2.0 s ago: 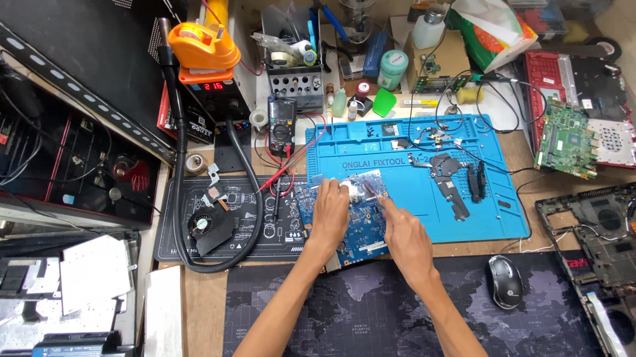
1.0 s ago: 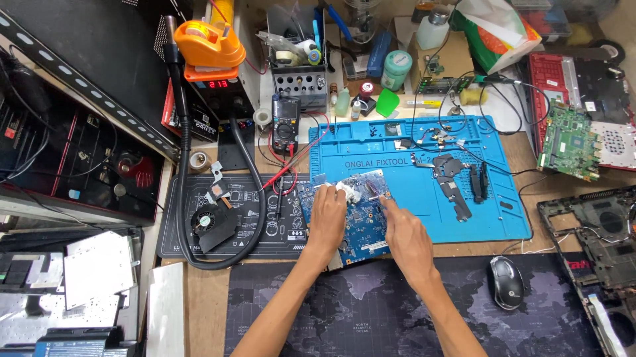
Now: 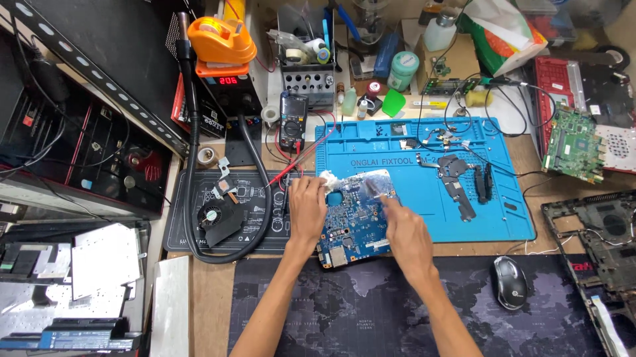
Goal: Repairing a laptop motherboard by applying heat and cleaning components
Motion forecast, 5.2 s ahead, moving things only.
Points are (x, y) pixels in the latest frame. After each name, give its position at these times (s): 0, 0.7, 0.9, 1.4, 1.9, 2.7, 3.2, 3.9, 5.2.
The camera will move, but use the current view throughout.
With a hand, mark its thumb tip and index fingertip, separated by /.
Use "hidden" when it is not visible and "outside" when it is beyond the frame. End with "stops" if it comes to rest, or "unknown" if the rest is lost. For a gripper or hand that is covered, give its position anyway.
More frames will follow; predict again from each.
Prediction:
purple toothbrush: (386, 202) (379, 207) (372, 214) (382, 209) (388, 211) (393, 218) (379, 222) (369, 224) (381, 210)
crumpled white tissue: (329, 180) (333, 182) (334, 182) (338, 183) (359, 190) (364, 189) (364, 192) (361, 198) (313, 190)
left hand: (322, 187)/(325, 182) (329, 189)/(333, 185) (332, 190)/(335, 185) (335, 190)/(339, 188) (348, 202)/(354, 196) (354, 196)/(358, 193) (353, 196)/(364, 196) (353, 194)/(354, 194) (324, 196)/(320, 177)
right hand: (388, 210)/(384, 196) (379, 217)/(374, 200) (379, 228)/(367, 208) (388, 221)/(376, 207) (398, 222)/(384, 206) (394, 227)/(385, 213) (375, 232)/(371, 212) (373, 236)/(366, 213) (382, 222)/(373, 208)

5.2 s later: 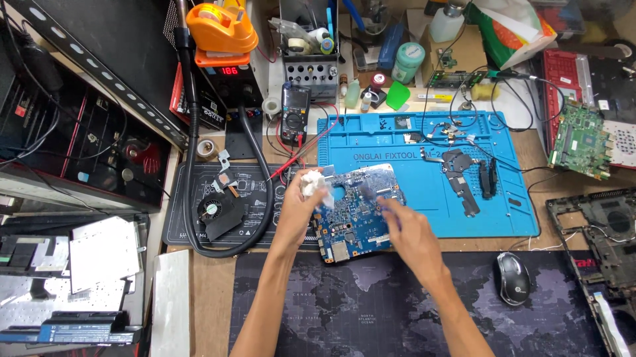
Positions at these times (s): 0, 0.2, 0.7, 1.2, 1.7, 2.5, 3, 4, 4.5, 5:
purple toothbrush: (385, 206) (381, 209) (383, 207) (394, 204) (368, 212) (431, 192) (426, 194) (429, 194) stops
crumpled white tissue: (315, 185) (315, 186) (318, 192) (315, 185) (310, 180) (336, 186) (356, 185) (357, 184) (353, 190) (355, 192)
left hand: (327, 191)/(323, 172) (317, 190)/(324, 172) (320, 193)/(329, 183) (325, 182)/(325, 171) (320, 179)/(326, 172) (339, 194)/(343, 185) (345, 195)/(354, 190) (343, 194)/(353, 188) (341, 200)/(350, 191) (344, 203)/(353, 194)
right hand: (386, 218)/(377, 204) (383, 223)/(373, 210) (385, 219)/(376, 206) (398, 214)/(390, 200) (375, 224)/(362, 210) (432, 202)/(430, 189) (427, 206)/(425, 191) (430, 207)/(428, 192) stops

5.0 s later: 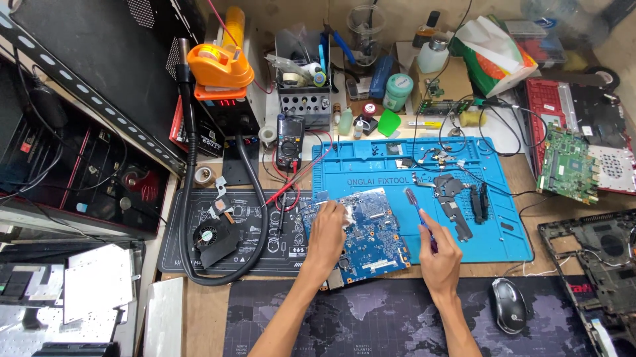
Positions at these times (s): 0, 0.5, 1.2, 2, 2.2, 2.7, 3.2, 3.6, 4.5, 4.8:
purple toothbrush: (422, 218) (423, 216) (425, 215) (427, 217) (427, 218) (426, 216) (425, 218) (424, 215) (396, 229) (362, 234)
crumpled white tissue: (348, 213) (350, 212) (352, 213) (351, 212) (352, 210) (352, 209) (352, 210) (353, 208) (337, 203) (335, 204)
left hand: (337, 225)/(346, 216) (340, 221)/(348, 214) (343, 225)/(351, 215) (341, 222)/(348, 212) (342, 220)/(350, 212) (342, 220)/(350, 209) (337, 222)/(348, 213) (334, 222)/(349, 214) (330, 209)/(336, 201) (328, 209)/(335, 202)
right hand: (421, 229)/(421, 212) (422, 230)/(423, 212) (423, 229)/(425, 211) (424, 230)/(426, 211) (424, 231)/(426, 212) (424, 229)/(425, 211) (422, 230)/(425, 212) (422, 228)/(424, 210) (399, 241)/(390, 223) (369, 248)/(356, 230)

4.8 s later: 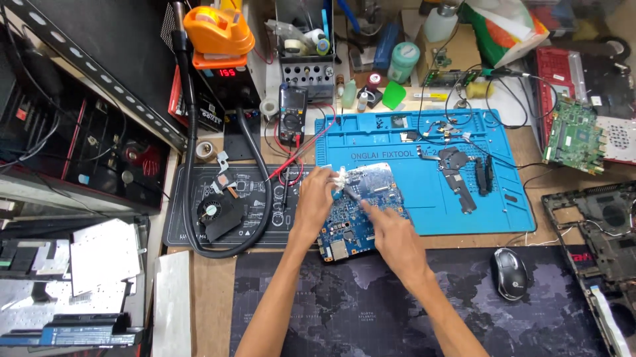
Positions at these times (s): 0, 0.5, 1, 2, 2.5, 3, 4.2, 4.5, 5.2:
blue laptop motherboard: (355, 212) (355, 211) (354, 211) (356, 212) (359, 212) (355, 211) (372, 211) stops
purple toothbrush: (368, 207) (384, 201) (389, 203) (437, 188) (438, 188) (432, 191) (426, 205) (435, 199) (453, 147)
crumpled white tissue: (340, 178) (346, 178) (350, 180) (355, 180) (359, 180) (328, 213) (338, 201) (317, 187) (302, 166)
left hand: (333, 183)/(339, 176) (341, 183)/(346, 178) (345, 186)/(348, 181) (342, 196)/(349, 186) (350, 188)/(358, 182) (327, 223)/(327, 215) (337, 210)/(338, 199) (314, 198)/(316, 188) (305, 176)/(306, 164)
right hand: (374, 221)/(361, 204) (393, 213)/(379, 199) (391, 218)/(381, 207) (437, 198)/(435, 183) (439, 196)/(436, 183) (423, 198)/(424, 191) (421, 213)/(421, 211) (432, 209)/(430, 203) (457, 145)/(506, 120)

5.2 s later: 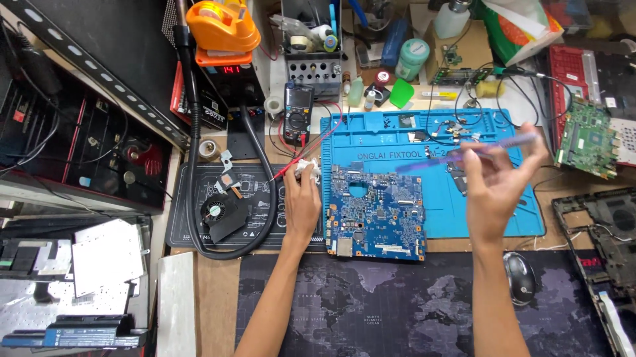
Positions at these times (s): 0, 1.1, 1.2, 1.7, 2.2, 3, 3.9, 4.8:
purple toothbrush: (467, 154) (280, 152) (280, 153) (275, 155) (316, 118) (313, 57) (294, 61) (296, 54)
right hand: (471, 152)/(524, 127) (306, 153)/(299, 146) (298, 157)/(291, 147) (281, 161)/(278, 156) (308, 116)/(325, 68) (326, 53)/(319, 36) (295, 57)/(284, 35) (308, 42)/(304, 18)

